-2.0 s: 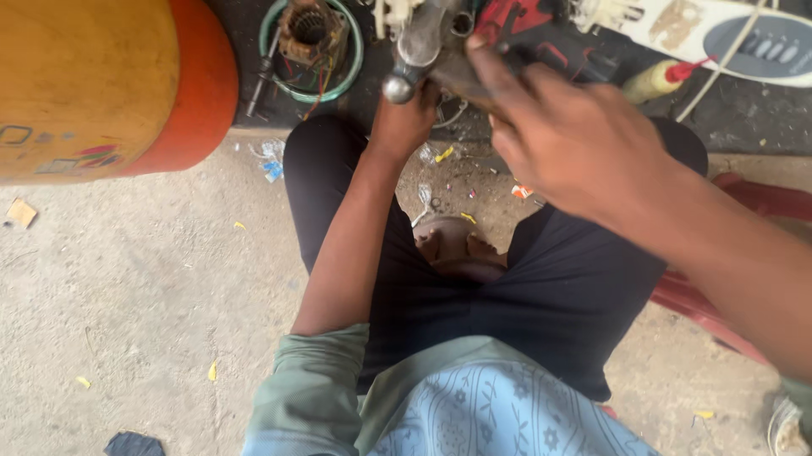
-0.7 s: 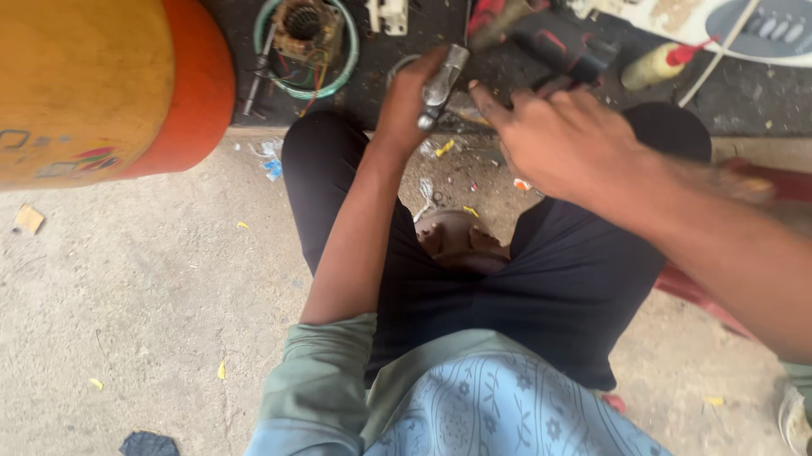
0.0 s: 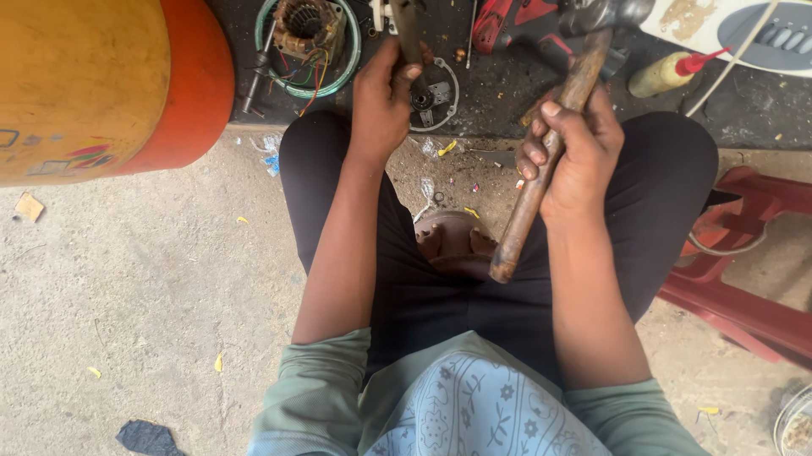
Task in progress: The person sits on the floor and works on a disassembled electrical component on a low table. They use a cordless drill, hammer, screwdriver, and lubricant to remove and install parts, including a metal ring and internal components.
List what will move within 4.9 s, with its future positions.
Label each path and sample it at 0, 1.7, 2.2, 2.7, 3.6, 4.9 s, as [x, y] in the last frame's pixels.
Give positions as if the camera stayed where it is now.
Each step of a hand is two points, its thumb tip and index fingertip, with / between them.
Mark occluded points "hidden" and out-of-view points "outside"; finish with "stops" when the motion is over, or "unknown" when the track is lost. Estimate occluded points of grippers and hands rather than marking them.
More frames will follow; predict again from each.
wooden-handled ball-peen hammer: [553, 133] [559, 89] [558, 90] [550, 97] [545, 89] [541, 92]
short metal tube punch: [406, 30] hidden [446, 9] stops
round metal motor end cover: [425, 95] [425, 95] [425, 95] [431, 89] [428, 87] [426, 45]
small dark ball bearing: [421, 99] [421, 99] [421, 99] [421, 100] [421, 97] [395, 97]
left hand: [416, 63]/[419, 50] [419, 13]/outside [427, 10]/outside [413, 120]/[416, 97] [419, 113]/[414, 98] [413, 87]/[410, 87]
right hand: [550, 108]/[564, 69] [546, 76]/[577, 1] [546, 72]/outside [537, 77]/[563, 1] [533, 78]/[560, 5] [528, 76]/[556, 3]

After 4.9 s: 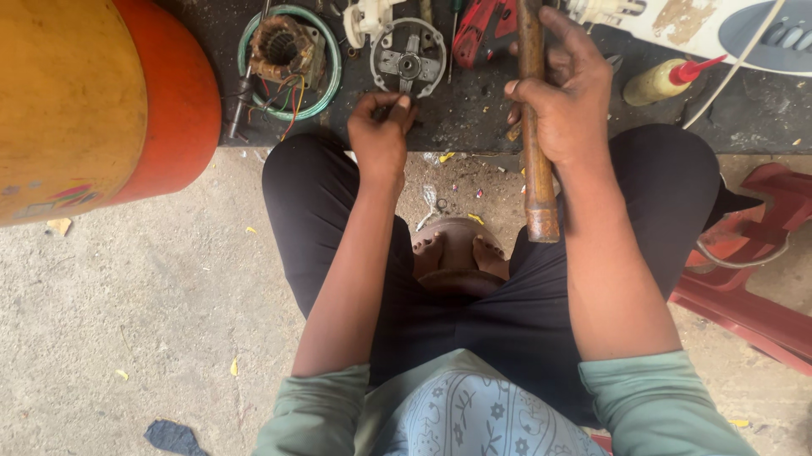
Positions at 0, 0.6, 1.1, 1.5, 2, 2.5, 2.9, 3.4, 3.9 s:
wooden-handled ball-peen hammer: [533, 101] [529, 112] [493, 207] [480, 190] [471, 184] [475, 185] [482, 183] [467, 180] [477, 181]
small dark ball bearing: [382, 113] [408, 136] [431, 119] [437, 115] [438, 116] [437, 116] [439, 115] [427, 115] [428, 118]
left hand: [405, 99]/[403, 99] [430, 127]/[422, 121] [428, 128]/[428, 105] [442, 129]/[437, 111] [444, 128]/[433, 107] [447, 126]/[434, 104] [445, 128]/[436, 102] [429, 122]/[424, 83] [430, 117]/[420, 80]
right hand: [519, 86]/[546, 9] [512, 93]/[539, 11] [472, 183]/[484, 146] [458, 174]/[480, 130] [455, 171]/[469, 148] [455, 164]/[468, 149] [461, 168]/[475, 141] [449, 170]/[464, 137] [457, 171]/[474, 140]

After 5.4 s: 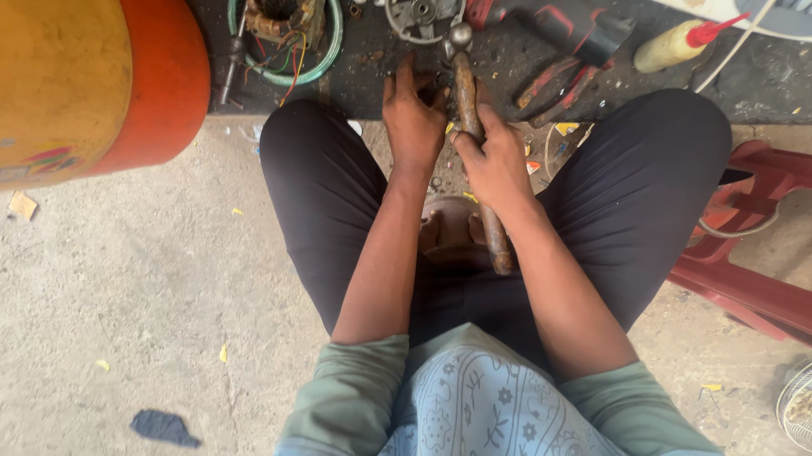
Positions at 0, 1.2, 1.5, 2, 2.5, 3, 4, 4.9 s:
wooden-handled ball-peen hammer: [475, 146] [474, 150] [471, 151] [509, 151] [489, 157] [472, 147] stops
left hand: [441, 94]/[411, 52] [438, 91]/[420, 53] [439, 90]/[419, 53] [436, 94]/[438, 76] [433, 95]/[423, 75] [433, 91]/[424, 77] [434, 92]/[429, 70] [433, 87]/[431, 66]
right hand: [458, 139]/[466, 122] [460, 143]/[468, 116] [459, 139]/[470, 106] [492, 128]/[507, 85] [471, 142]/[486, 90] [457, 135]/[467, 109] [458, 130]/[470, 94] [460, 136]/[466, 117]

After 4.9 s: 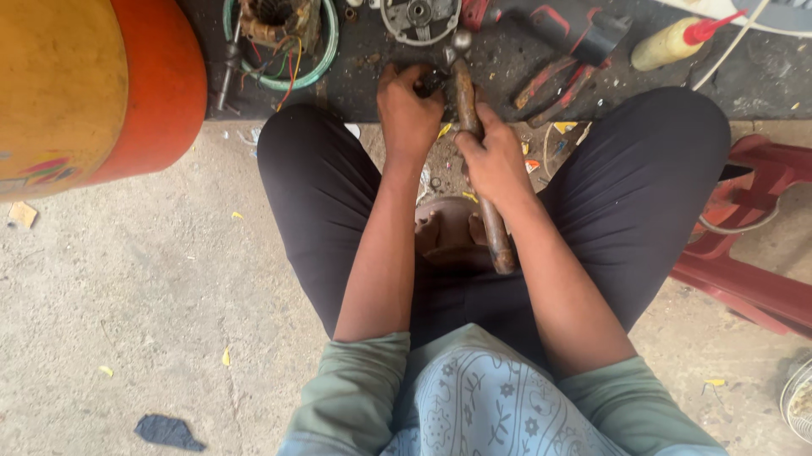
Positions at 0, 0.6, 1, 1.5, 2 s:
right hand: [458, 136]/[464, 118] [461, 134]/[471, 113] [464, 139]/[481, 92] [456, 139]/[475, 91] [457, 136]/[465, 121]

